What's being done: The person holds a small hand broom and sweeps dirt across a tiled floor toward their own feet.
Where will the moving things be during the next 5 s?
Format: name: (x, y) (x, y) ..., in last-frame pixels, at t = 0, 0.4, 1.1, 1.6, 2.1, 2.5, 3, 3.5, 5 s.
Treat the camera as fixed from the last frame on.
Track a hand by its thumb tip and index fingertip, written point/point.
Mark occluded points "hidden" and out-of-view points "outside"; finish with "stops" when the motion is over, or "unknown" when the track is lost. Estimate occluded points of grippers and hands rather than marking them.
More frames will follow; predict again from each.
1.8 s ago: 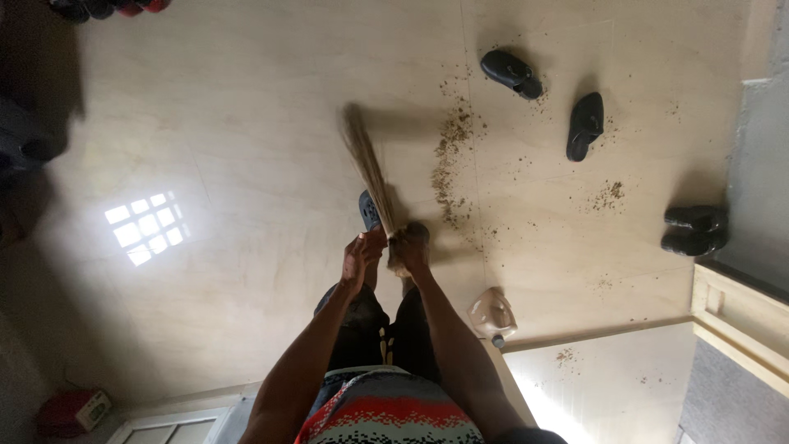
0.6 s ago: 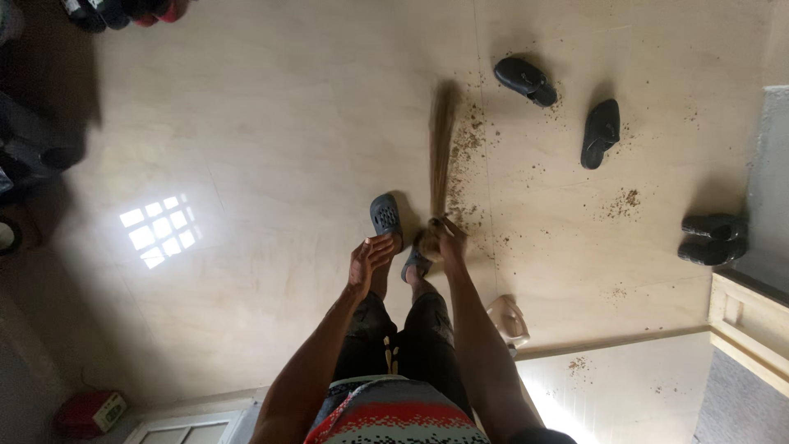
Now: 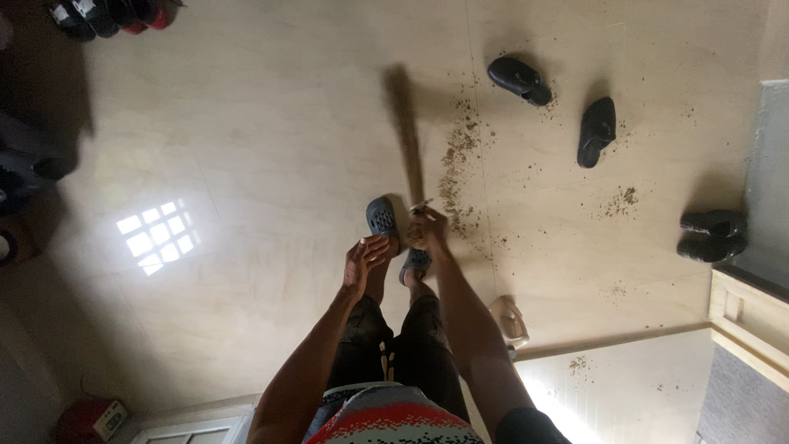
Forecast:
straw hand broom: (409, 154) (437, 166) (431, 189) (454, 203) (459, 222) (441, 241) (470, 259) (478, 276) (464, 293)
left hand: (362, 239)/(379, 236) (371, 238)/(388, 236) (381, 238)/(394, 237) (383, 248)/(399, 245) (404, 271)/(414, 266) (427, 296)/(435, 286) (437, 318)/(446, 307) (441, 331)/(449, 317) (417, 346)/(428, 335)
right hand: (414, 214)/(417, 206) (433, 228)/(437, 217) (429, 259)/(436, 247) (447, 268)/(451, 259) (453, 279)/(454, 270) (447, 301)/(449, 294) (474, 322)/(476, 309) (477, 331)/(481, 318) (461, 355)/(466, 342)

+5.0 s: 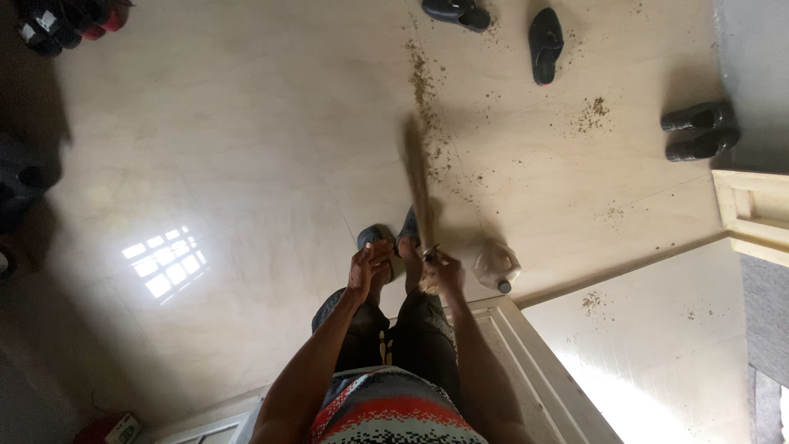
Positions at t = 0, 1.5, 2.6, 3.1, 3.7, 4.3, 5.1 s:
straw hand broom: (419, 197) (404, 232) (445, 210) (450, 237) (445, 242) (458, 258) (462, 246)
left hand: (368, 242)/(386, 241) (364, 258)/(384, 261) (406, 271)/(424, 272) (414, 272)/(429, 272) (429, 277)/(442, 278) (442, 282)/(452, 283) (442, 286)/(450, 287)
right hand: (428, 261)/(433, 251) (417, 294)/(422, 282) (458, 262)/(461, 253) (464, 292)/(467, 281) (462, 301)/(465, 288) (476, 318)/(479, 305) (468, 303)/(471, 291)

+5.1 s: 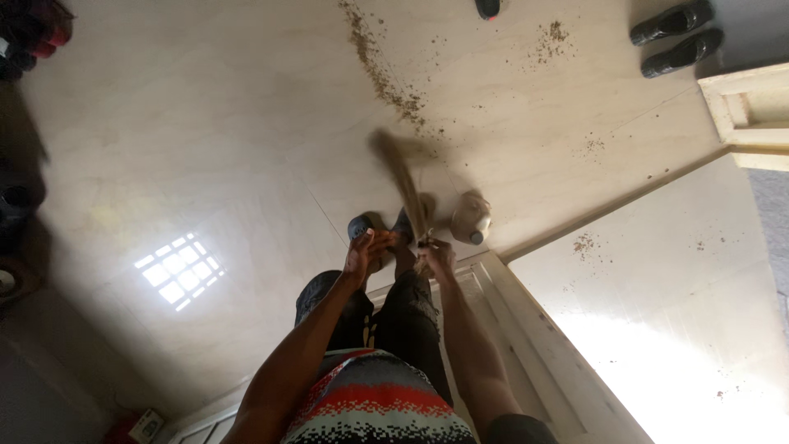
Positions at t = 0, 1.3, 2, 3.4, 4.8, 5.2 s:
straw hand broom: (406, 192) (413, 206) (417, 187) (426, 203) (419, 217) (413, 222)
left hand: (369, 228)/(388, 232) (360, 245)/(379, 249) (366, 246)/(386, 251) (361, 256)/(377, 264) (361, 253)/(380, 257) (349, 250)/(373, 253)
right hand: (418, 250)/(423, 239) (416, 263)/(422, 252) (418, 249)/(425, 239) (423, 270)/(431, 260) (416, 279)/(423, 268) (408, 266)/(411, 256)

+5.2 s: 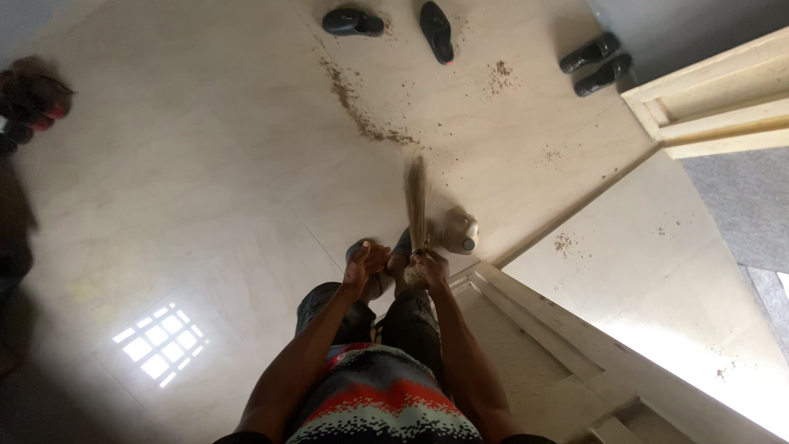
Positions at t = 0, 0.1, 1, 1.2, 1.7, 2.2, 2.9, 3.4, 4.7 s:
straw hand broom: (417, 216) (414, 208) (373, 157) (374, 135) (367, 92) (313, 40) outside outside outside
left hand: (366, 241)/(384, 247) (364, 240)/(382, 243) (382, 237)/(366, 206) (380, 213)/(369, 185) (398, 190)/(363, 151) (325, 132)/(310, 104) outside outside outside
right hand: (417, 255)/(418, 248) (414, 249)/(411, 242) (377, 217)/(379, 212) (377, 194)/(376, 187) (370, 157)/(371, 153) (313, 109)/(321, 109) outside/(226, 3) outside outside

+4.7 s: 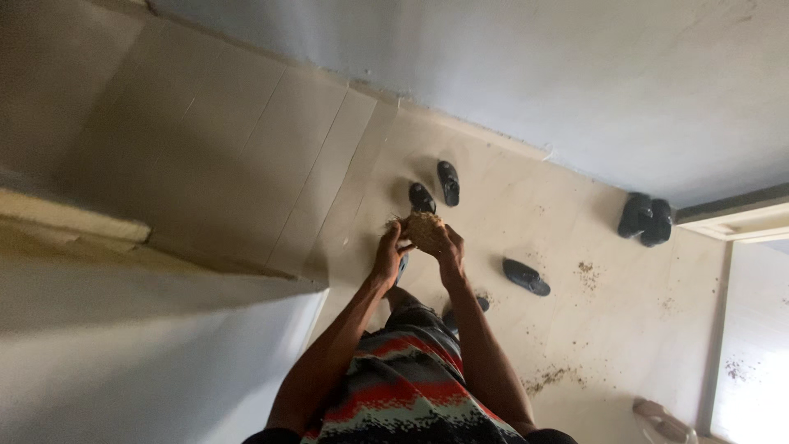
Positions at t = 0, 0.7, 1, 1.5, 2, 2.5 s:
straw hand broom: (423, 229) (422, 95) (424, 68) (427, 55) (439, 45) (445, 37)
left hand: (395, 222)/(412, 220) (395, 72)/(414, 83) (402, 40)/(419, 57) (419, 28)/(429, 51) (429, 17)/(436, 40) (434, 9)/(435, 33)
right hand: (441, 223)/(428, 221) (448, 92)/(430, 98) (449, 67)/(434, 74) (452, 54)/(437, 62) (469, 40)/(453, 52) (475, 37)/(464, 48)

